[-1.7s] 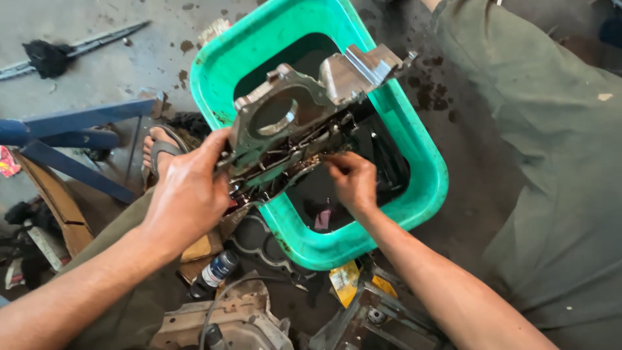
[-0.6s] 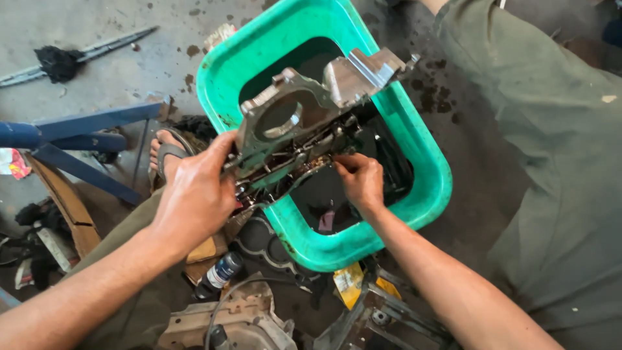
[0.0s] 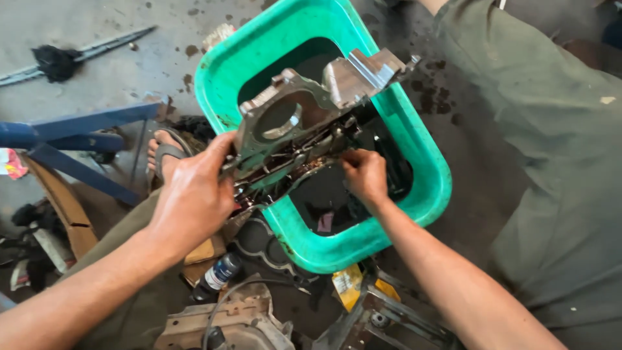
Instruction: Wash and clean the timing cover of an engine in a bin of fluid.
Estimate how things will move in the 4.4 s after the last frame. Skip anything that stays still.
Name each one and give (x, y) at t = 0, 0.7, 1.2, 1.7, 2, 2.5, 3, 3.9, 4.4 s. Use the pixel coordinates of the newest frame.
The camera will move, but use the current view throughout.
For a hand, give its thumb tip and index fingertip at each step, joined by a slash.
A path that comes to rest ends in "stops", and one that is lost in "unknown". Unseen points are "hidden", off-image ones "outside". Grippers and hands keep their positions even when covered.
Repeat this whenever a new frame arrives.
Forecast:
metal engine timing cover: (309, 133) (303, 136) (305, 138) (299, 137) stops
right hand: (341, 160)/(342, 155) (326, 172)/(327, 167) (321, 175)/(319, 168) (311, 181)/(310, 175) (317, 177)/(316, 173) (310, 179)/(309, 178) (320, 175)/(322, 174) (305, 192)/(303, 186) (316, 183)/(310, 174)

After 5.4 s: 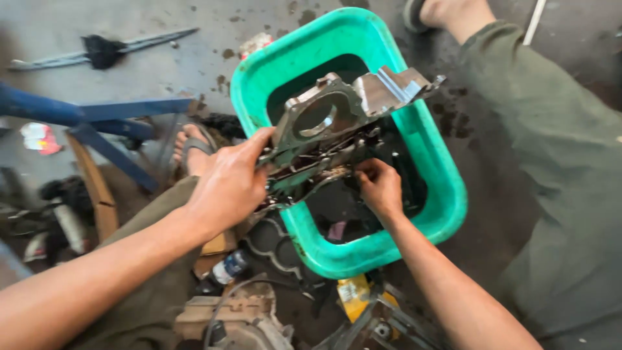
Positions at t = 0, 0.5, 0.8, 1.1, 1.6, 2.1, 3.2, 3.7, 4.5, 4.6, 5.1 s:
metal engine timing cover: (338, 136) (328, 150) (315, 158) (311, 145) (325, 165) (336, 158) (324, 165) (328, 169) (318, 150) (319, 149) (331, 153)
small pink scraper: hidden hidden (362, 182) hidden hidden hidden (400, 151) hidden hidden hidden hidden
left hand: (264, 168)/(275, 130) (286, 197)/(264, 155) (286, 213)/(271, 156) (282, 216)/(271, 170) (326, 234)/(298, 197) (325, 218)/(305, 212) (315, 218)/(295, 188) (319, 222)/(300, 188) (321, 232)/(310, 201) (323, 229)/(307, 199) (324, 232)/(312, 206)
right hand: (360, 174)/(361, 170) (385, 147)/(378, 164) (359, 143)/(362, 156) (361, 125)/(356, 127) (362, 122)/(363, 127) (378, 127)/(389, 117) (386, 156)/(389, 150) (404, 161)/(411, 161) (398, 152)/(400, 147) (399, 144)/(402, 141) (398, 168)/(396, 165)

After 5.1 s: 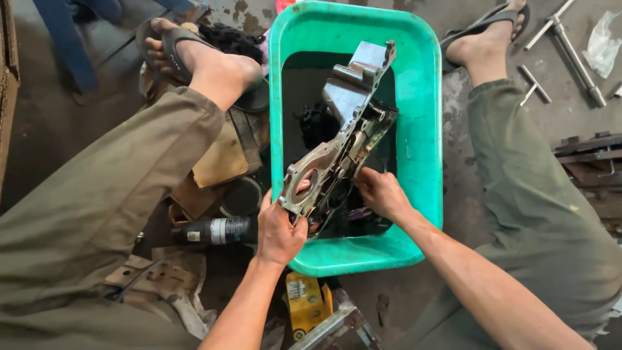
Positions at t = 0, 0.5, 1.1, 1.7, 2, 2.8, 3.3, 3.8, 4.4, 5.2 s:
small pink scraper: hidden hidden hidden hidden hidden hidden hidden hidden (363, 188) (390, 151)
right hand: (362, 185)/(361, 181) (348, 219)/(346, 212) (376, 157)/(371, 156) (385, 173)/(389, 163) (370, 160)/(362, 149) (372, 173)/(362, 160) (354, 221)/(366, 215) (361, 222)/(367, 213) (364, 194)/(367, 186) (394, 149)/(389, 148)

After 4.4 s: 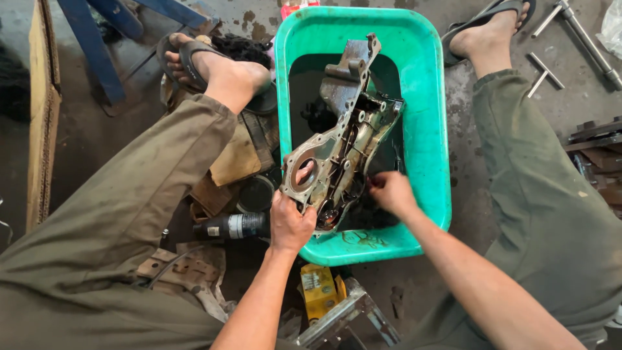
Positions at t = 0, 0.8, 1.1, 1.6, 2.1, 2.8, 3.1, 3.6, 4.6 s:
small pink scraper: (370, 183) (393, 144) (392, 148) (390, 145) hidden hidden hidden hidden hidden
right hand: (371, 189)/(374, 181) (396, 142)/(392, 141) (390, 149)/(391, 128) (384, 142)/(380, 139) (375, 155)/(376, 158) (371, 157)/(376, 157) (372, 158)/(377, 158) (378, 155)/(382, 154) (374, 166)/(377, 164)

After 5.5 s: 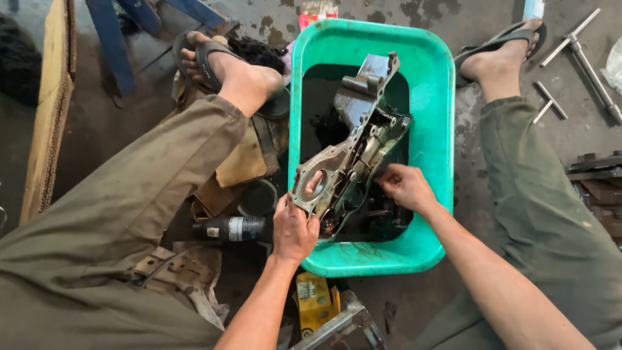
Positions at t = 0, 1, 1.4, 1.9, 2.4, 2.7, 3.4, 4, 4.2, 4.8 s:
metal engine timing cover: (355, 149) (350, 144) (360, 133) (414, 152) (442, 180) (388, 164) (350, 141) stops
left hand: (313, 212)/(306, 187) (310, 208)/(302, 178) (310, 195)/(301, 162) (334, 217)/(369, 195) (370, 232)/(411, 224) (337, 210)/(355, 184) (304, 203)/(303, 179) (305, 199)/(307, 177) stops
right hand: (386, 183)/(385, 181) (370, 194)/(374, 193) (365, 191)/(367, 191) (361, 192)/(362, 188) (354, 209)/(355, 198) (354, 202)/(354, 200) (354, 196)/(354, 198) (352, 201)/(352, 203) (350, 201)/(351, 203) (360, 196)/(357, 195)

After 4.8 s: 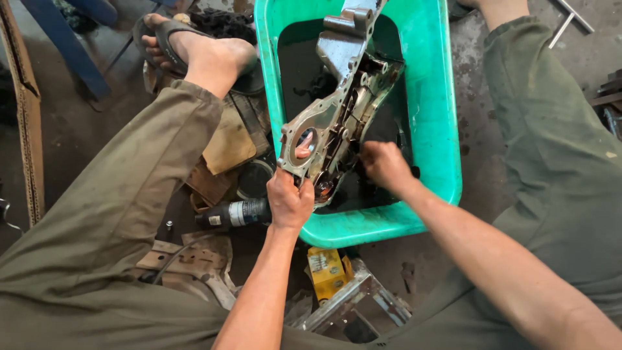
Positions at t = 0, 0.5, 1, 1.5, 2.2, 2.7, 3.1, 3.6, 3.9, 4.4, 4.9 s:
right hand: (368, 159)/(365, 159) (367, 162)/(367, 163) (364, 163)/(363, 159) (361, 167)/(361, 165) (351, 168)/(358, 172) (354, 168)/(359, 173) (355, 169)/(361, 174) (350, 184)/(350, 183) (345, 189)/(344, 190) (342, 195)/(341, 193) (341, 196)/(342, 192)

